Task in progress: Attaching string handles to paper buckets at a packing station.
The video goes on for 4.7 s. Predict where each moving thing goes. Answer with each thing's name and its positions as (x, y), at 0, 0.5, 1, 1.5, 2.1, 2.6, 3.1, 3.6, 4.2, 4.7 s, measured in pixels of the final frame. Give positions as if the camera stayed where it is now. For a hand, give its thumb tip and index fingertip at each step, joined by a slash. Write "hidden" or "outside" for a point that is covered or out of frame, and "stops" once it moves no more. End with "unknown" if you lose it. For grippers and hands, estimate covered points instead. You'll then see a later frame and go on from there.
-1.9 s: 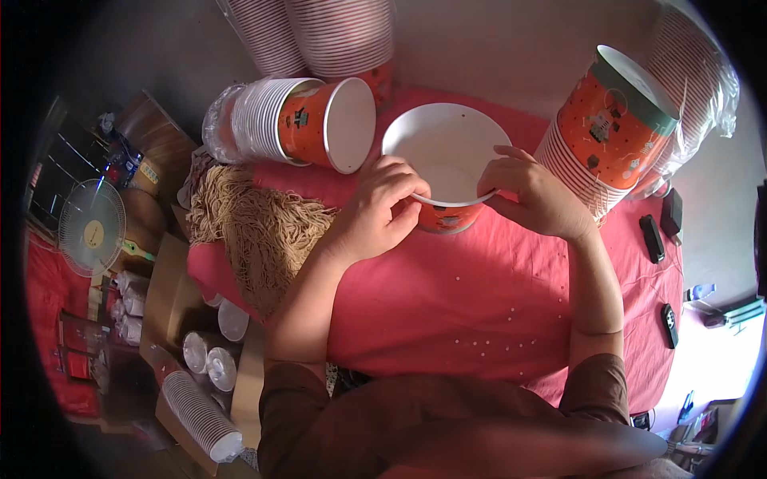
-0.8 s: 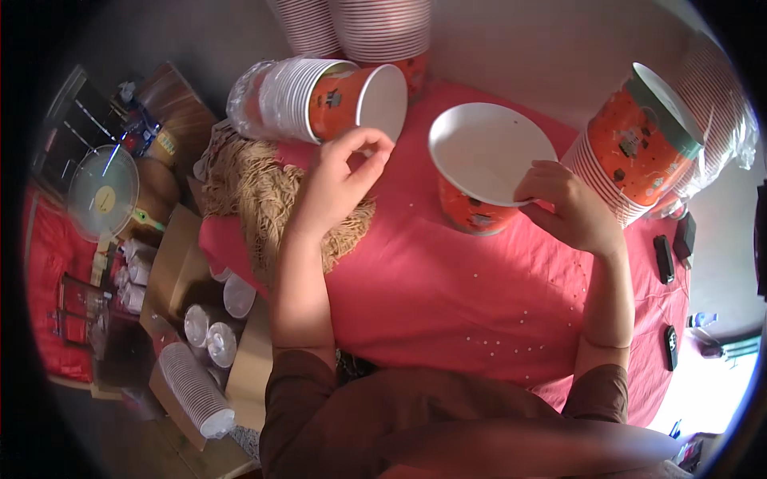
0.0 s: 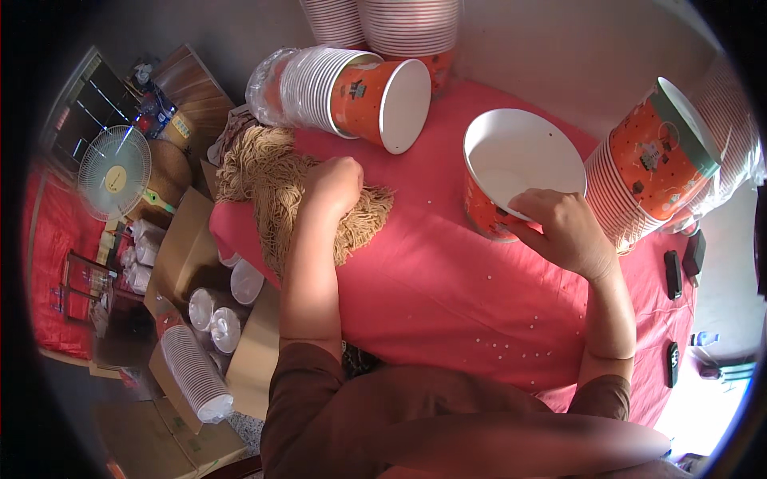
tan piece of string: hidden hidden hidden (368, 165) (361, 161) (393, 175) (436, 196) (494, 226) (472, 208) (473, 203)
left hand: (349, 192)/(351, 190) (363, 184)/(363, 179) (363, 184)/(362, 179) (362, 165)/(361, 162) (363, 162)/(366, 153) (447, 194)/(451, 189) (499, 240)/(499, 226) (490, 227)/(494, 195) (473, 208)/(467, 199) (477, 200)/(470, 195)

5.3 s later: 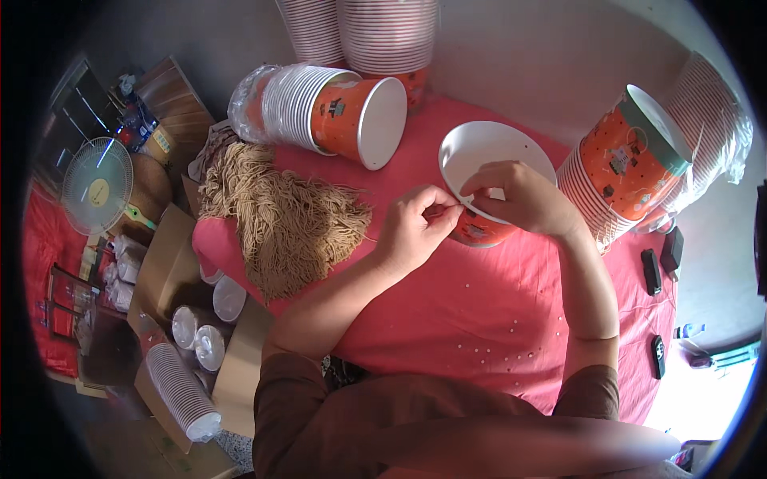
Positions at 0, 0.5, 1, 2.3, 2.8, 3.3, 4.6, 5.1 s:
tan piece of string: (458, 206) (493, 182) (577, 200) (490, 189) (486, 176) (475, 192) stops
left hand: (458, 210)/(450, 209) (452, 212)/(443, 195) (437, 207)/(451, 206) (462, 187)/(463, 181) (470, 198)/(473, 200) (463, 196)/(471, 202) (466, 198)/(469, 192) (459, 198)/(462, 188)
right hand: (479, 201)/(472, 195) (535, 167)/(533, 160) (726, 210)/(724, 195) (510, 192)/(513, 185) (494, 177)/(491, 164) (484, 195)/(484, 184) (482, 190)/(486, 188) (482, 193)/(479, 191)

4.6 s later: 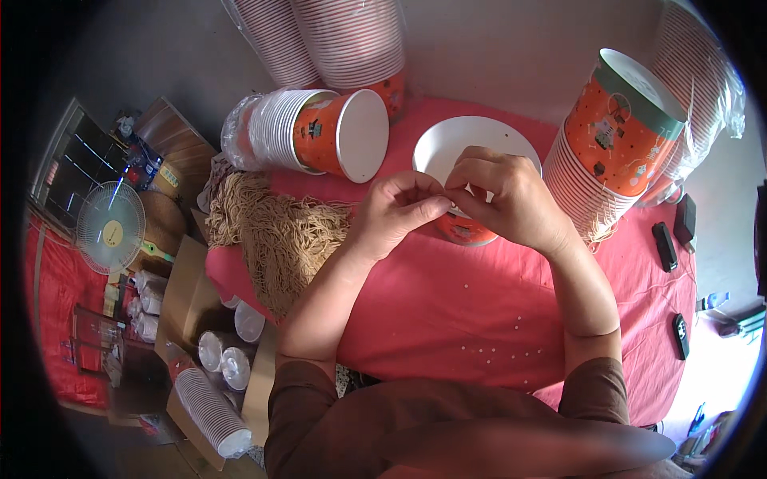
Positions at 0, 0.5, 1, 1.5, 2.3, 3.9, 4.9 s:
tan piece of string: (448, 196) (446, 194) (447, 195) (433, 200) (432, 191) (432, 191) (450, 183)
left hand: (443, 201)/(446, 194) (437, 202)/(437, 191) (437, 198)/(436, 192) (428, 199)/(428, 197) (419, 187)/(423, 188) (420, 191)/(429, 189) (424, 183)/(425, 184)
right hand: (456, 191)/(459, 188) (458, 194)/(455, 192) (450, 194)/(455, 200) (438, 207)/(447, 196) (443, 198)/(437, 183) (440, 202)/(442, 185) (467, 182)/(477, 177)

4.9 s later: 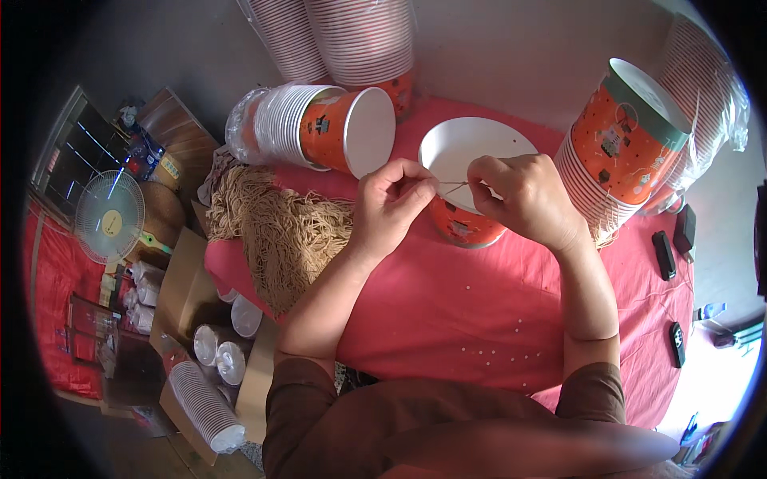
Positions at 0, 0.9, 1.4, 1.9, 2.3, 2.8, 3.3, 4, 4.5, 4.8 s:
orange paper bucket with white interior: (477, 181) (477, 185) (483, 186) (483, 187) (484, 187) (484, 186) (486, 185) (460, 181) stops
tan piece of string: (459, 184) (465, 184) (507, 155) (509, 150) (509, 159) (504, 195) (510, 176) (479, 169) (504, 144) (496, 148)
left hand: (433, 183)/(434, 184) (446, 203)/(444, 196) (446, 210)/(443, 206) (452, 213)/(453, 207) (449, 214)/(447, 203) (453, 221)/(455, 214) (480, 245)/(487, 221) (409, 174)/(417, 167) (463, 218)/(480, 227) (456, 212)/(466, 215)
right hand: (475, 184)/(486, 180) (487, 185)/(485, 175) (537, 136)/(545, 133) (534, 135)/(542, 134) (533, 143)/(541, 140) (519, 191)/(535, 184) (534, 166)/(542, 156) (542, 171)/(521, 164) (542, 155)/(534, 160) (540, 133)/(526, 122)

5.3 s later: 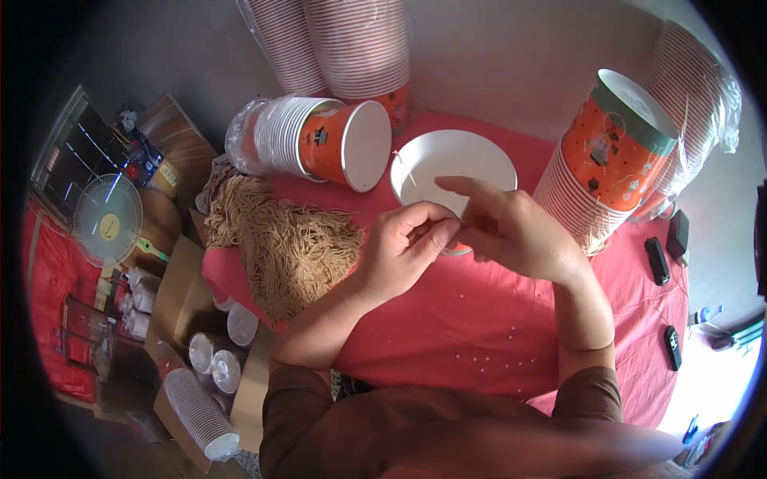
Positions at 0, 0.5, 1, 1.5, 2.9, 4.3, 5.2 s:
orange paper bucket with white interior: (453, 189) (453, 189) (451, 185) (442, 170) (480, 151) (476, 185) (477, 186)
tan piece of string: (415, 187) (409, 184) (423, 193) (445, 177) (473, 142) (482, 176) (483, 151)
left hand: (454, 228)/(457, 224) (447, 221)/(448, 221) (463, 236)/(455, 221) (422, 196)/(423, 175) (438, 215)/(449, 204) (403, 180)/(405, 175) (453, 219)/(462, 217)
right hand: (466, 236)/(443, 191) (464, 220)/(461, 209) (485, 187)/(484, 179) (488, 182)/(486, 173) (475, 218)/(478, 211) (493, 194)/(492, 191) (464, 206)/(460, 191)

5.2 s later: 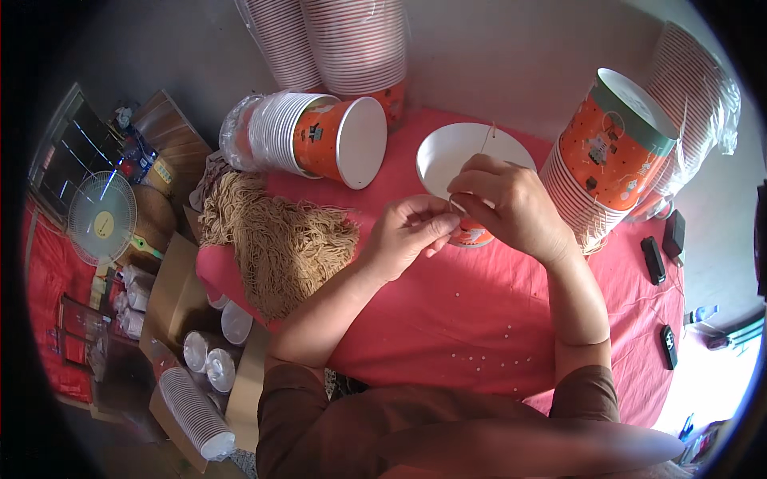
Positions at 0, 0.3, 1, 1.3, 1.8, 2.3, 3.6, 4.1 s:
tan piece of string: (482, 148) (466, 164) (477, 154) (473, 177) (483, 150) stops
left hand: (450, 217)/(459, 215) (432, 201)/(443, 200) (435, 202)/(443, 201) (441, 207)/(445, 203) (439, 210)/(446, 202) (445, 213)/(448, 206) (427, 201)/(431, 200) (424, 200)/(429, 201)
right hand: (462, 203)/(458, 189) (464, 205)/(457, 188) (459, 208)/(462, 198) (488, 187)/(491, 179) (465, 205)/(465, 198) (459, 207)/(460, 201) (441, 214)/(445, 197) (445, 213)/(442, 200)

